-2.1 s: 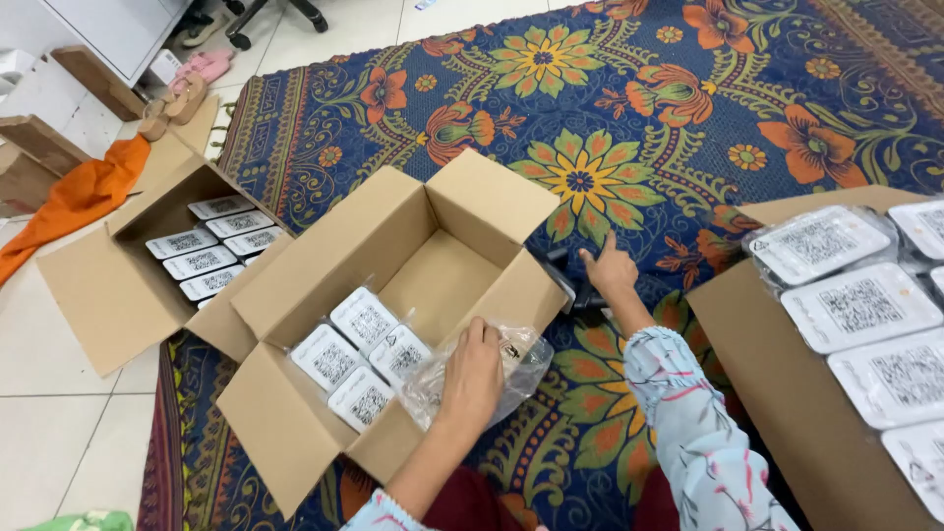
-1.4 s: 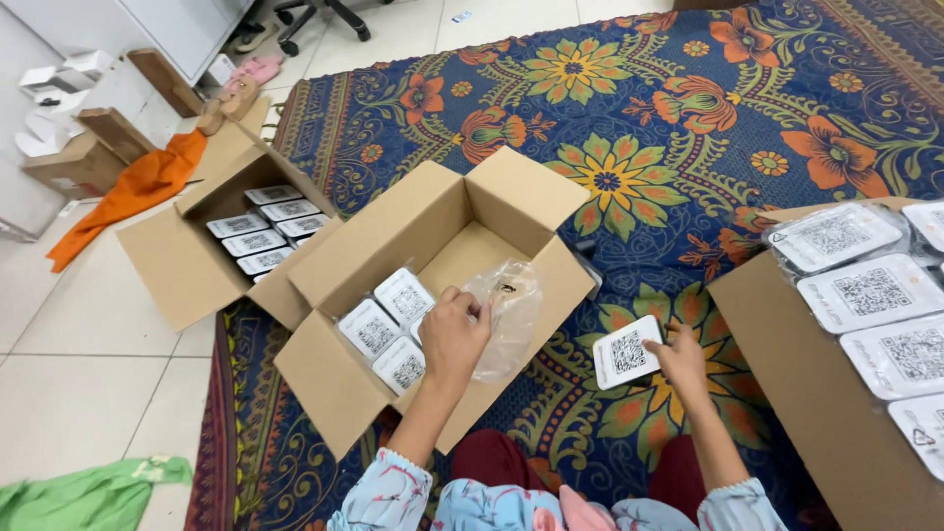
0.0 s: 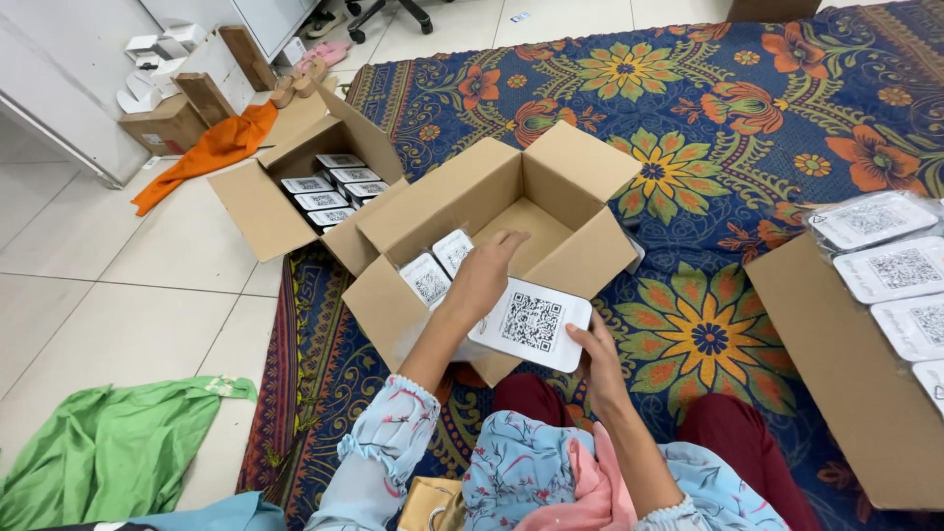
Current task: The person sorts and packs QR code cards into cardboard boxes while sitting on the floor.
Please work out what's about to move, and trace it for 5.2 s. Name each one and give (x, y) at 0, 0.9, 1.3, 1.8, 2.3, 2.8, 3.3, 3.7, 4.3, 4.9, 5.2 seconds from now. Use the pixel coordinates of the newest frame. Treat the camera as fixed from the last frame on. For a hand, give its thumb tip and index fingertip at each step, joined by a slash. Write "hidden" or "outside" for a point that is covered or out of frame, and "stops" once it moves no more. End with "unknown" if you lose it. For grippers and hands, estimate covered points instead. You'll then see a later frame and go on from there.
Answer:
clear plastic bag: (469, 327) (536, 306) (534, 316) (526, 330) (557, 297) (561, 292) (589, 314) (559, 325) (559, 259) (503, 247) (492, 261)
white QR code card unit: (531, 322) (526, 300) (524, 339) (526, 354) (560, 320) (556, 323) (586, 343) (562, 331) (560, 260) (504, 249) (492, 262)
left hand: (496, 263)/(526, 234) (621, 367)/(667, 348) (523, 285)/(545, 252) (491, 284)/(497, 269) (516, 289)/(498, 278) (517, 235)/(523, 250) (576, 284)/(556, 257) (552, 296)/(527, 296) (532, 285)/(534, 280) (503, 257)/(497, 250) (507, 275)/(487, 255)
right hand: (572, 325)/(567, 308) (549, 314)/(554, 299) (523, 301)/(519, 287) (530, 312)/(531, 317) (577, 253)/(574, 266) (592, 245)/(583, 245) (589, 235)/(587, 219) (582, 250)/(571, 244) (557, 272)/(570, 244) (525, 249)/(527, 215) (516, 259)/(514, 234)

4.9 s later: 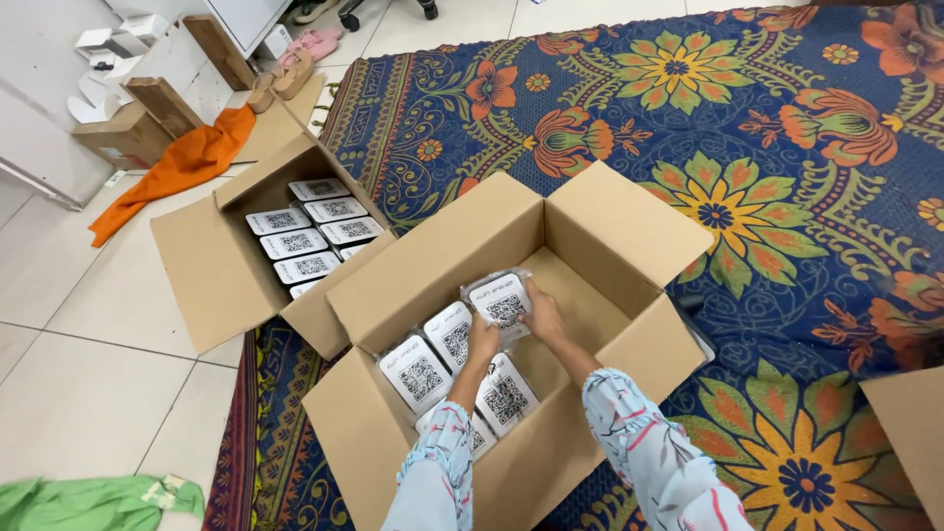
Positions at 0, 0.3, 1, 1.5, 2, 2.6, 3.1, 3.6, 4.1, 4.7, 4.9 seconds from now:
clear plastic bag: (499, 301) (489, 312) (580, 357) stops
white QR code card unit: (500, 304) (489, 314) (580, 357) stops
white QR code card unit: (696, 336) (696, 336) (645, 317) (726, 352) (661, 335) (629, 338) (624, 343) (629, 346) (639, 380) stops
long open cardboard box: (504, 336) (504, 336) (473, 319) (474, 340) (569, 373) stops
left hand: (495, 321)/(489, 310) (499, 343)/(477, 318) (584, 325)/(573, 308) (579, 366)/(584, 349) (662, 420)/(634, 429) (610, 414)/(582, 379) (591, 415)/(586, 388) (592, 429)/(582, 397) (569, 426)/(569, 425) (509, 433)/(520, 389) (511, 433)/(523, 388)
right hand: (520, 315)/(523, 277) (512, 319)/(511, 290) (649, 341)/(664, 322) (711, 362)/(725, 363) (675, 342)/(666, 344) (640, 360)/(647, 348) (640, 355)/(645, 344) (623, 365)/(646, 316) (571, 413)/(584, 363) (534, 443)/(568, 404) (538, 437)/(557, 407)

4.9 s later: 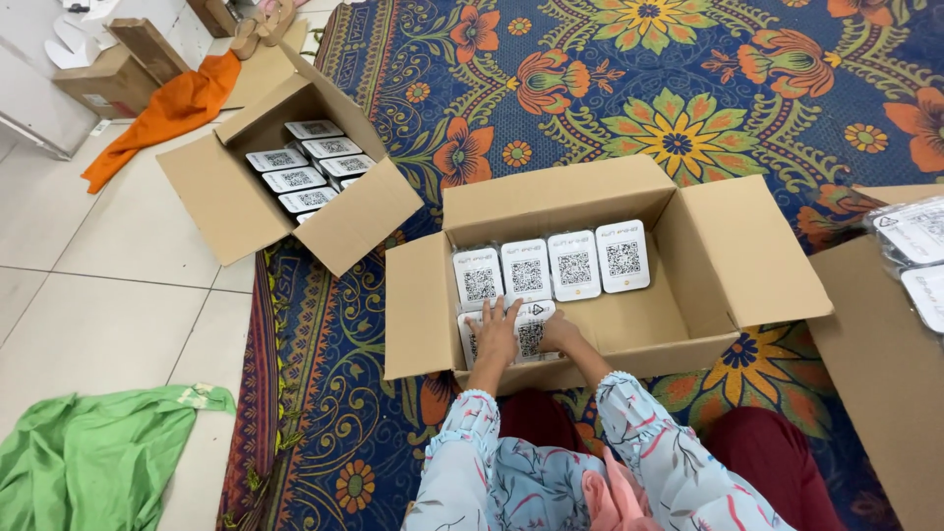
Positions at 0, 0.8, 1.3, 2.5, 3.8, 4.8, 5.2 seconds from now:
long open cardboard box: (578, 280) (578, 280) (570, 287) (593, 285) (604, 308) stops
left hand: (512, 339)/(521, 299) (538, 330)/(527, 350) (528, 378)/(535, 352) (535, 372)/(541, 346) (527, 329)/(544, 311) (527, 314)/(519, 317) (479, 328)/(485, 313)
right hand: (534, 346)/(550, 320) (543, 340)/(551, 342) (594, 369)/(591, 354) (589, 377)/(591, 350) (582, 363)/(592, 345) (562, 337)/(575, 314) (568, 325)/(555, 301)

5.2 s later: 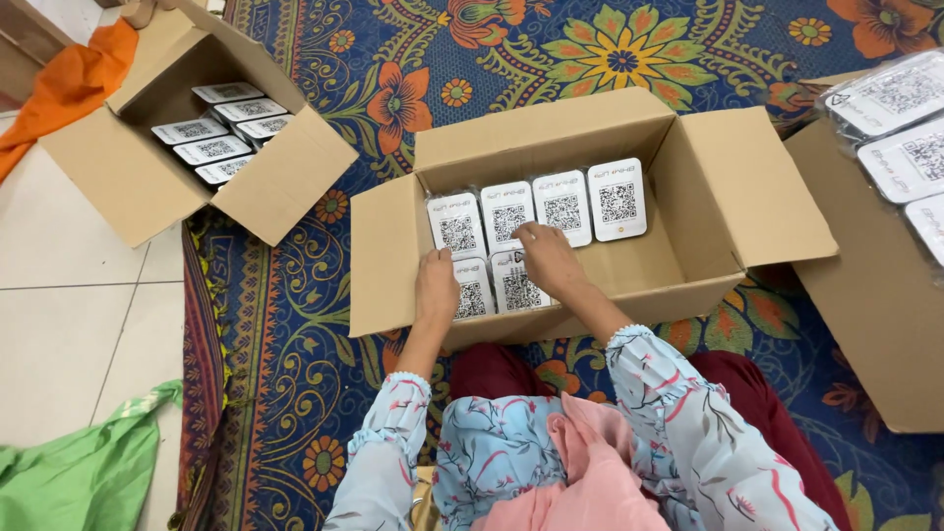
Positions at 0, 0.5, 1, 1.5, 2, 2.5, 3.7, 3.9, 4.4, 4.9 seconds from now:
long open cardboard box: (568, 227) (568, 227) (568, 227) (568, 227) (568, 227) (568, 227) (573, 221) (590, 197) (596, 177) (576, 194)
smaller open cardboard box: (209, 130) (209, 130) (209, 130) (209, 130) (209, 130) (209, 130) (209, 130) (209, 130) (215, 121) (242, 158)
left hand: (443, 274)/(447, 257) (459, 298)/(455, 269) (469, 291)/(459, 264) (464, 287)/(450, 261) (453, 277)/(453, 244) (456, 232)/(441, 195) (378, 222)/(359, 197) (337, 191)/(310, 168) (346, 132)/(310, 103) (347, 191)/(328, 195)
right hand: (534, 255)/(517, 233) (481, 292)/(470, 262) (473, 286)/(478, 266) (480, 290)/(474, 262) (484, 295)/(476, 257) (480, 290)/(478, 258) (455, 311)/(450, 296) (454, 256)/(453, 239) (448, 206)/(450, 186) (418, 199)/(425, 173)

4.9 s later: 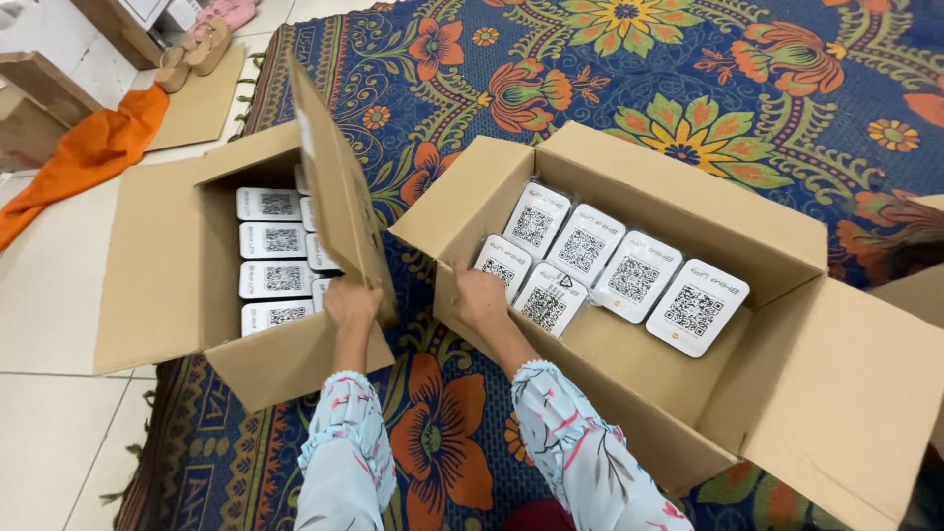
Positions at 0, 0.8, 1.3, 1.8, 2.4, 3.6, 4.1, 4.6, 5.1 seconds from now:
long open cardboard box: (634, 302) (702, 295) (711, 277) (695, 251) (676, 253) (680, 305) (711, 338) (705, 330) (703, 331)
smaller open cardboard box: (273, 258) (370, 340) (366, 327) (332, 313) (381, 327) (452, 323) (476, 335) stops
left hand: (378, 285)/(358, 289) (443, 407)/(418, 342) (481, 301)/(436, 306) (436, 314)/(407, 297) (468, 305)/(466, 297) (560, 306)/(542, 283) (585, 329)/(564, 305) (581, 344)/(559, 311) (583, 334)/(564, 330)
right hand: (457, 301)/(465, 273) (563, 311)/(576, 296) (559, 259)/(571, 250) (547, 213)/(559, 200) (621, 335)/(630, 329) (574, 356)/(585, 355) (575, 395)/(607, 385) stops

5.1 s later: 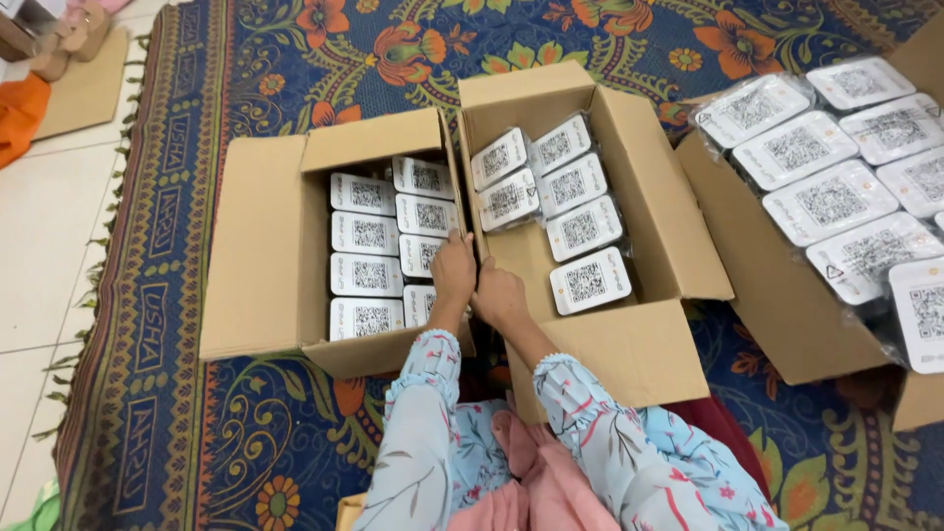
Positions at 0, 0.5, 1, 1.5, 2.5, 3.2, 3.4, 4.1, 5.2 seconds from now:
white QR code card unit: (422, 305) (454, 306) (457, 307) (417, 235) (544, 227) (522, 235) (525, 229) (527, 241) (527, 241)
white QR code card unit: (422, 257) (422, 257) (422, 257) (422, 257) (422, 257) (422, 257) (422, 257) (443, 263) (526, 307)
left hand: (471, 235)/(457, 237) (451, 283)/(415, 283) (462, 306)/(438, 293) (421, 272)/(443, 246) (502, 255)/(507, 232) (506, 256)/(512, 235) (482, 227)/(474, 203) (441, 260)/(416, 246) (531, 287)/(528, 252)
right hand: (469, 284)/(489, 270) (475, 283)/(461, 277) (476, 287)/(467, 288) (460, 294)/(462, 239) (542, 246)/(545, 245) (513, 258)/(512, 257) (504, 257)/(512, 272) (468, 255)/(496, 241) (532, 285)/(540, 267)

